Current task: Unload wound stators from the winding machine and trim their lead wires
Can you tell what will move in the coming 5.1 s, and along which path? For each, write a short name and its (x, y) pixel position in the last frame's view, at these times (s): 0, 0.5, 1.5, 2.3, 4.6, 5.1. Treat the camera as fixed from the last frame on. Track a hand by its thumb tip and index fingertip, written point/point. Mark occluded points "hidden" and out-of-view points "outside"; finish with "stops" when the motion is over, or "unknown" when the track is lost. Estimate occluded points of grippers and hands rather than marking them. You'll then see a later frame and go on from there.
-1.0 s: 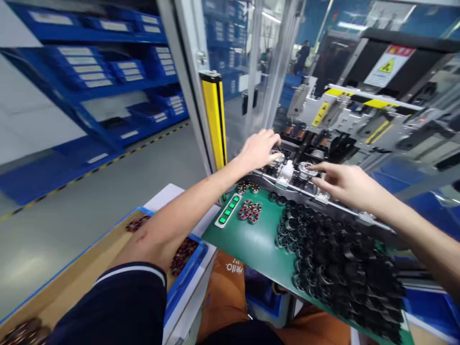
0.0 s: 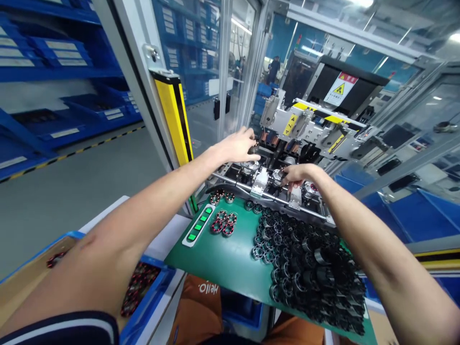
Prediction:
copper-wound stator: (254, 150) (207, 245) hidden (212, 239) stops
copper-wound stator: (285, 175) (227, 251) hidden (225, 243) stops
red-wound stator: (313, 189) (313, 189) (313, 189) (297, 205) (203, 252) (203, 252)
red-wound stator: (310, 190) (310, 190) (343, 201) (356, 220) (218, 257) (218, 257)
left hand: (257, 159)/(251, 150) (207, 254)/(204, 254) (315, 195)/(309, 187) (306, 220)/(286, 218) unknown
right hand: (279, 183)/(282, 181) (232, 257)/(232, 256) (341, 213)/(340, 204) (350, 237)/(343, 233) unknown

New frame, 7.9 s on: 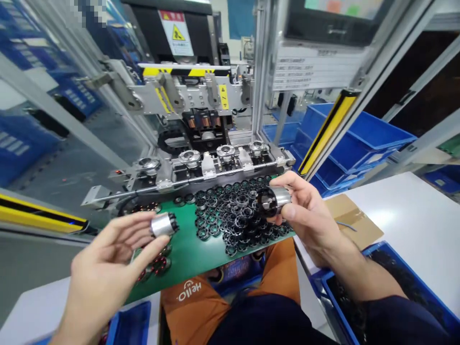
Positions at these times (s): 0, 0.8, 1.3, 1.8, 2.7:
bare steel stator core: hidden (140, 156) (141, 156) (149, 161) (147, 162)
bare steel stator core: (274, 199) (188, 148) (188, 150) (187, 155) (189, 155)
right hand: (277, 214)/(272, 188) (186, 154)/(182, 146) (189, 156)/(183, 149) (192, 165)/(184, 151) (204, 205)/(201, 196)

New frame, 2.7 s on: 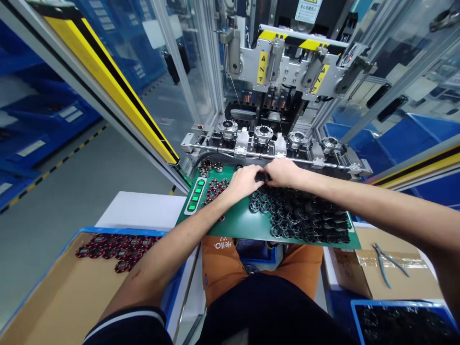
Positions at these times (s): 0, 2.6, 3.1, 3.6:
bare steel stator core: (259, 176) hidden (260, 216) (310, 128)
bare steel stator core: (267, 176) (383, 246) (396, 229) (350, 135)
right hand: (267, 182)/(266, 174) (365, 243)/(363, 238) (378, 227)/(376, 221) (333, 139)/(336, 133)

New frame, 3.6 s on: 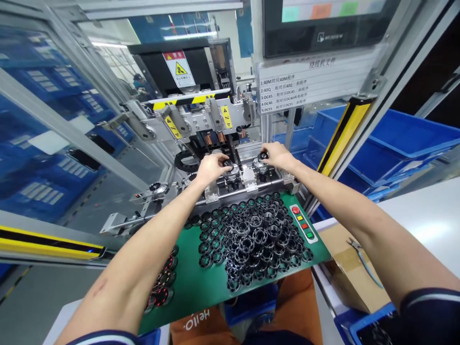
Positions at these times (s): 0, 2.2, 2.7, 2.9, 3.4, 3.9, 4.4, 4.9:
red-wound stator: (162, 296) (162, 296) (162, 296) (162, 296) outside outside (251, 340) outside
bare steel stator core: (226, 164) hidden (222, 180) (222, 180) (222, 180) hidden hidden hidden
bare steel stator core: (263, 155) hidden (256, 172) (256, 172) (256, 172) hidden hidden hidden

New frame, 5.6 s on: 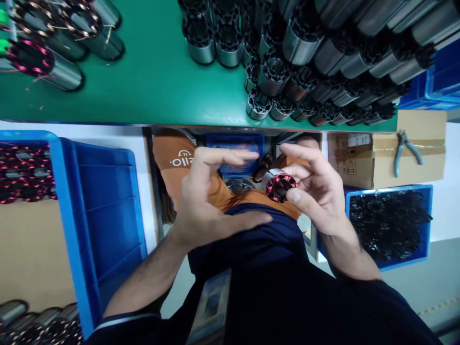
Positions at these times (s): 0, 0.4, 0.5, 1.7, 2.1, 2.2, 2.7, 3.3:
red-wound stator: (279, 186) (272, 196) (270, 199) (265, 196) (259, 201) (261, 201) (270, 206) (266, 205)
left hand: (272, 210)/(249, 166) (282, 206)/(289, 164) (281, 206)/(289, 180) (280, 192)/(278, 179) (278, 199)/(279, 191) (269, 183)/(277, 202) (281, 223)/(289, 196) (267, 212)/(274, 195)
right hand: (280, 198)/(282, 151) (270, 205)/(276, 169) (274, 197)/(281, 186) (268, 194)/(271, 183) (271, 205)/(273, 197) (276, 210)/(271, 204) (292, 220)/(304, 185) (296, 216)/(315, 219)

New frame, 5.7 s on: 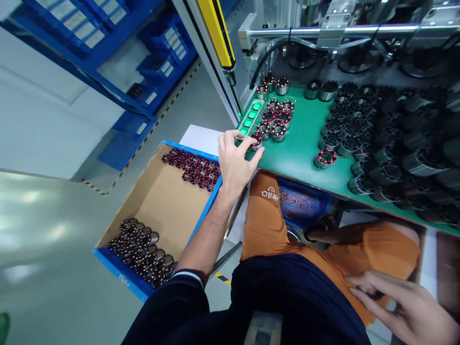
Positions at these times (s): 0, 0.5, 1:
red-wound stator: (255, 141) (368, 246) (402, 258)
left hand: (259, 147)/(254, 144) (350, 259)/(357, 246) (328, 236)/(328, 235)
right hand: (356, 296)/(346, 291) (359, 251)/(355, 218) (397, 256)/(386, 210)

